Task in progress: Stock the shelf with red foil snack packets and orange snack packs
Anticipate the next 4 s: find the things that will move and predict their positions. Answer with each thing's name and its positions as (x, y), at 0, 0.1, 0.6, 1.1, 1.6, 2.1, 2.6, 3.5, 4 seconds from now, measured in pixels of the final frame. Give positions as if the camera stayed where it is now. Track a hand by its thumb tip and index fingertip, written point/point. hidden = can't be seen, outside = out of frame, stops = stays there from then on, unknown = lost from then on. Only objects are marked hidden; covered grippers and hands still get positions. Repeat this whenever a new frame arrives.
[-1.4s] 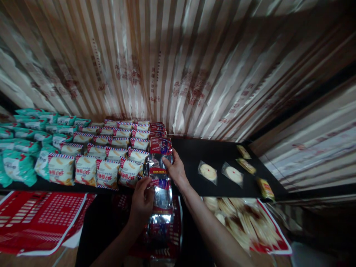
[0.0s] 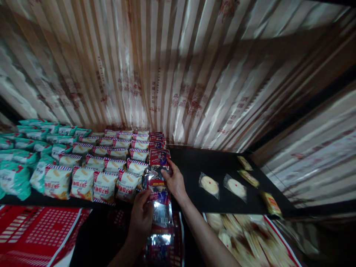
red foil snack packet: (159, 168) (159, 166) (161, 149) (158, 142) (157, 141) (157, 141) (157, 141) (158, 141) (158, 144)
left hand: (151, 200)/(152, 191) (152, 196)/(153, 187) (161, 178)/(165, 166) (160, 158)/(163, 154) (160, 157)/(161, 157) (162, 156)/(162, 153) (160, 154)/(162, 154) (163, 158)/(166, 154) (185, 201)/(185, 190)
right hand: (163, 170)/(166, 160) (163, 167)/(166, 157) (166, 149)/(169, 141) (161, 139)/(161, 134) (160, 142)/(159, 139) (162, 143)/(161, 140) (164, 144)/(161, 143) (166, 146)/(163, 145) (181, 174)/(177, 171)

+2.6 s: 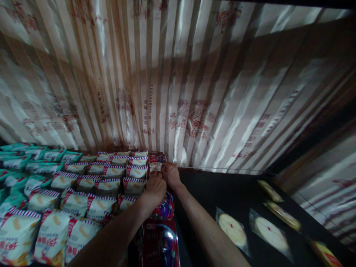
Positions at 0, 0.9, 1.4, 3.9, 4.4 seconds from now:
left hand: (160, 184)/(162, 181) (164, 190)/(167, 182) outside/(197, 248) outside outside
right hand: (164, 168)/(161, 166) (167, 171)/(163, 169) (189, 216)/(183, 209) outside outside

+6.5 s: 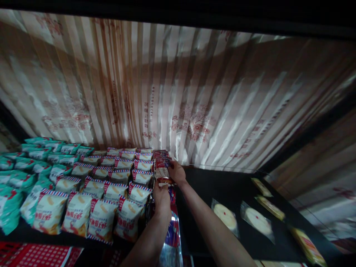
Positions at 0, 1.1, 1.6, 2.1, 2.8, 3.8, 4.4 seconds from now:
right hand: (170, 168)/(169, 162) (153, 166)/(155, 159) (153, 165)/(154, 160) (153, 166)/(154, 161) (153, 166)/(154, 161) (153, 166)/(154, 160) (158, 164)/(158, 159)

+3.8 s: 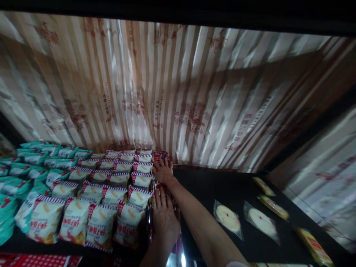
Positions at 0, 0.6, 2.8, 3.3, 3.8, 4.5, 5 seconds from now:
red foil snack packet: hidden hidden outside outside outside outside (173, 206)
left hand: (178, 207)/(168, 190) (181, 207)/(172, 192) outside outside outside outside (175, 243)/(160, 216)
right hand: (152, 168)/(153, 162) (157, 166)/(158, 161) outside outside outside (216, 251)/(214, 246) (179, 189)/(179, 185)

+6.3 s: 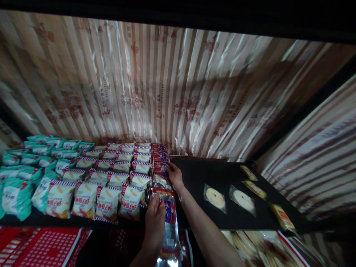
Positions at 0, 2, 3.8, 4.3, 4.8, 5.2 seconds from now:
left hand: (163, 203)/(160, 193) (196, 251)/(199, 227) unknown
right hand: (168, 168)/(167, 163) (197, 200)/(192, 195) unknown

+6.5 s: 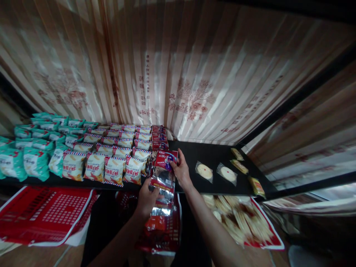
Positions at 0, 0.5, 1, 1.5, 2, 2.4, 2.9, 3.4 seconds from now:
right hand: (170, 161)/(179, 150) (167, 161)/(171, 149) (161, 161)/(160, 154) (156, 160)/(157, 153) (153, 162)/(156, 153) stops

